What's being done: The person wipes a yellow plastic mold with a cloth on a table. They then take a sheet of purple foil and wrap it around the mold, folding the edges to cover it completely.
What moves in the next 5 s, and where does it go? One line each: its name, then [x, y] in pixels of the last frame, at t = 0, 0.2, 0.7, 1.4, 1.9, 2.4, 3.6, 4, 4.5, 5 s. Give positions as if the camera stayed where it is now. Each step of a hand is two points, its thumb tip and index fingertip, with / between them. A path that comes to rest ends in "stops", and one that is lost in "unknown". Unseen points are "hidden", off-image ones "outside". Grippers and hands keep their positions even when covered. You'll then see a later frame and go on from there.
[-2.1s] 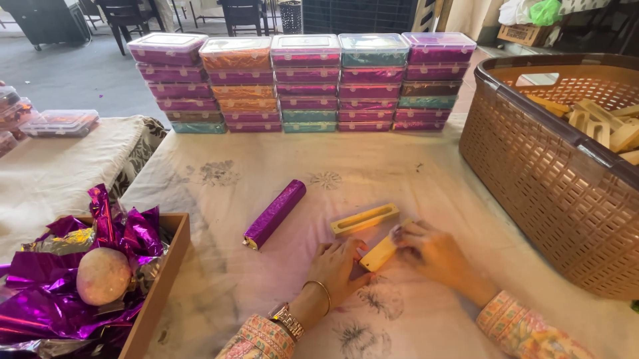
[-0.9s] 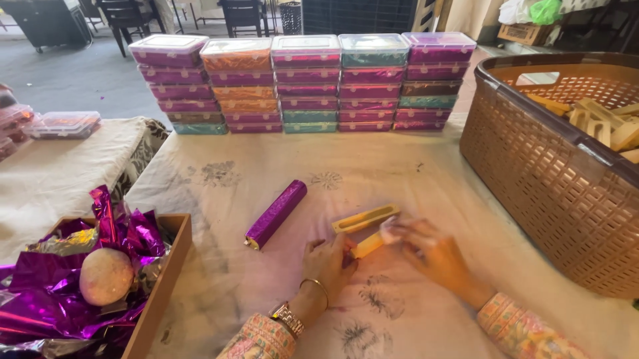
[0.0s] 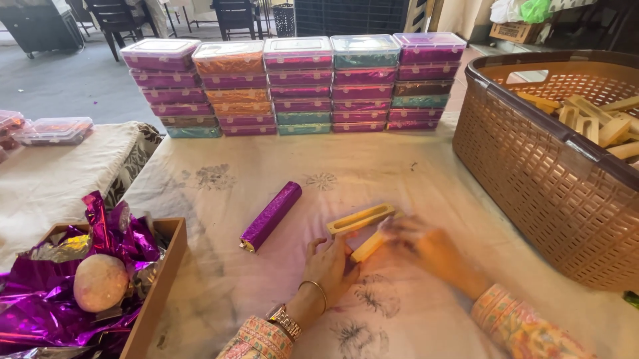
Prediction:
small pale pink cloth: [389, 227] [397, 221] [396, 220] [391, 222] [398, 217] [387, 224] [392, 221] [393, 226] [393, 231] [394, 237]
left hand: [359, 266]/[354, 235] [359, 267]/[354, 236] [358, 268]/[356, 236] [359, 267]/[355, 237] [358, 267]/[354, 236] [357, 267]/[354, 236] [359, 262]/[351, 251] [358, 266]/[357, 237] stops
right hand: [396, 246]/[384, 234] [404, 242]/[395, 229] [405, 236]/[393, 220] [400, 242]/[388, 227] [405, 232]/[395, 219] [396, 245]/[382, 230] [400, 240]/[391, 227] [385, 269]/[374, 254] [389, 259]/[381, 250] [400, 246]/[390, 227]

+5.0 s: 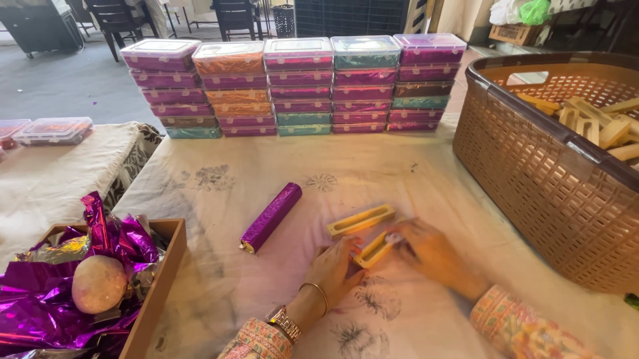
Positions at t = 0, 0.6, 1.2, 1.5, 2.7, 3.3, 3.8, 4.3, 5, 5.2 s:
yellow slotted plastic mold: [380, 246] [379, 248] [387, 238] [382, 244] [426, 197] [427, 207] stops
yellow slotted plastic mold: [360, 220] [360, 220] [360, 220] [360, 220] [364, 219] [358, 223] [383, 246] [384, 244] [383, 246] [378, 250]
small pale pink cloth: [394, 238] [387, 239] [391, 231] [393, 227] [443, 208] [445, 210] [411, 235] [369, 266] [373, 267] [391, 243]
left hand: [363, 274]/[358, 242] [364, 274]/[358, 241] [365, 271]/[366, 243] [365, 271]/[377, 250] [330, 242]/[345, 217] [343, 249]/[334, 241] [371, 279]/[361, 238] stops
right hand: [400, 248]/[390, 229] [397, 248]/[387, 234] [382, 270]/[371, 256] [401, 246]/[393, 234] [440, 212]/[443, 205] [447, 219]/[440, 208] [385, 269]/[377, 255] [373, 279]/[366, 263] [370, 284]/[362, 262] [396, 252]/[385, 236]

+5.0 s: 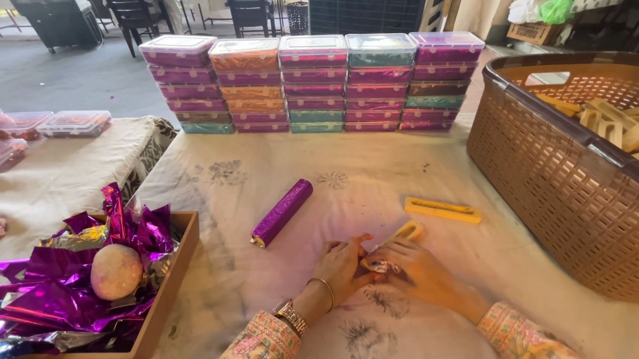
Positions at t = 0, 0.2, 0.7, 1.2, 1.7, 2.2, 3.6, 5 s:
small pale pink cloth: [382, 265] [402, 242] [388, 261] [404, 233] [396, 241] [396, 235] [385, 250] [401, 234]
right hand: [379, 283]/[372, 260] [406, 252]/[396, 235] [392, 270]/[381, 249] [411, 246]/[402, 233] [406, 253]/[393, 242] [406, 252]/[395, 243] [393, 268]/[380, 253] [407, 248]/[395, 237]

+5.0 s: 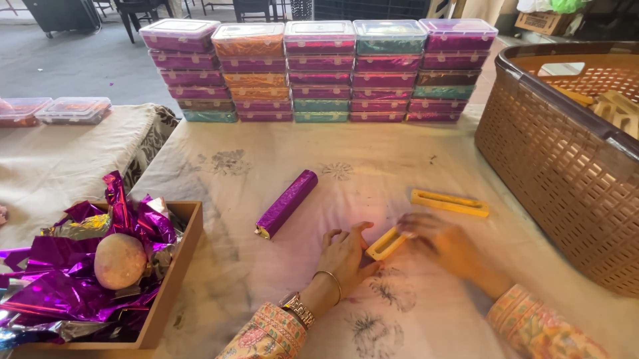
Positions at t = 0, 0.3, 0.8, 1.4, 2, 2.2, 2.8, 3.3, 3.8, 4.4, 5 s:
small pale pink cloth: [406, 228] [388, 254] [398, 236] [399, 232] [417, 219] [414, 214] [405, 228] [418, 215] [412, 220] [407, 224] [409, 219]
left hand: [380, 267]/[370, 225] [380, 268]/[369, 225] [379, 267]/[370, 225] [378, 269]/[368, 226] [383, 265]/[364, 224] [373, 260]/[367, 241] [367, 257]/[368, 227] stops
right hand: [413, 243]/[401, 231] [394, 264]/[379, 249] [406, 248]/[395, 236] [406, 249]/[396, 239] [426, 231]/[412, 216] [426, 230]/[414, 210] [410, 241]/[400, 227] [425, 231]/[413, 216] [422, 236]/[406, 222] [416, 241]/[399, 225] [422, 237]/[406, 221]

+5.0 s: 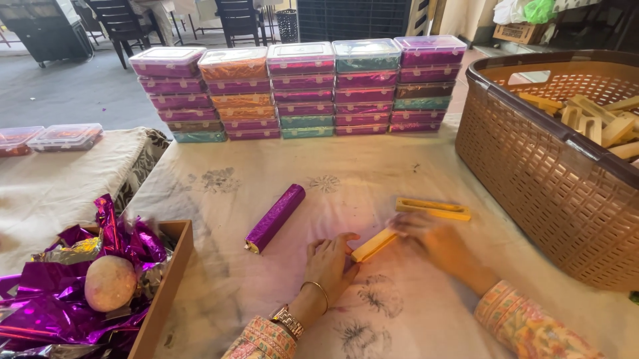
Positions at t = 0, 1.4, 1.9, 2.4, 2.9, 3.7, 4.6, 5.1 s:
yellow slotted plastic mold: [433, 208] [433, 208] [433, 208] [433, 208] [433, 208] [433, 208] [434, 208] [387, 244]
small pale pink cloth: [394, 225] [411, 226] [403, 232] [380, 248] [360, 254] [387, 241] [490, 209] [490, 209]
left hand: [357, 267]/[356, 237] [365, 269]/[365, 254] [363, 266]/[358, 251] [360, 266]/[354, 239] [358, 266]/[355, 234] [362, 269]/[356, 237] [350, 249]/[346, 228] [352, 251]/[354, 233]
right hand: [408, 242]/[392, 227] [415, 239]/[410, 231] [410, 244]/[395, 234] [390, 260]/[372, 245] [376, 274]/[358, 257] [394, 254]/[384, 242] [441, 218]/[439, 199] [403, 236]/[391, 234]

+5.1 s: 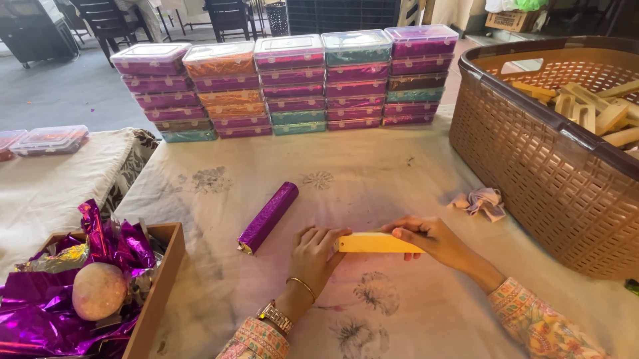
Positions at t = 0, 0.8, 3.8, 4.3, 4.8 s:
yellow slotted plastic mold: [380, 242] [371, 235] hidden hidden [369, 221]
yellow slotted plastic mold: [379, 248] [373, 244] hidden hidden [371, 229]
purple foil sheet: [95, 231] [95, 231] [89, 234] [82, 235] [122, 136]
left hand: [345, 251]/[347, 232] [334, 253]/[332, 229] [54, 261]/[57, 261] [49, 289]/[33, 277] [161, 200]/[149, 192]
right hand: [397, 233]/[385, 231] [404, 240]/[396, 220] unknown

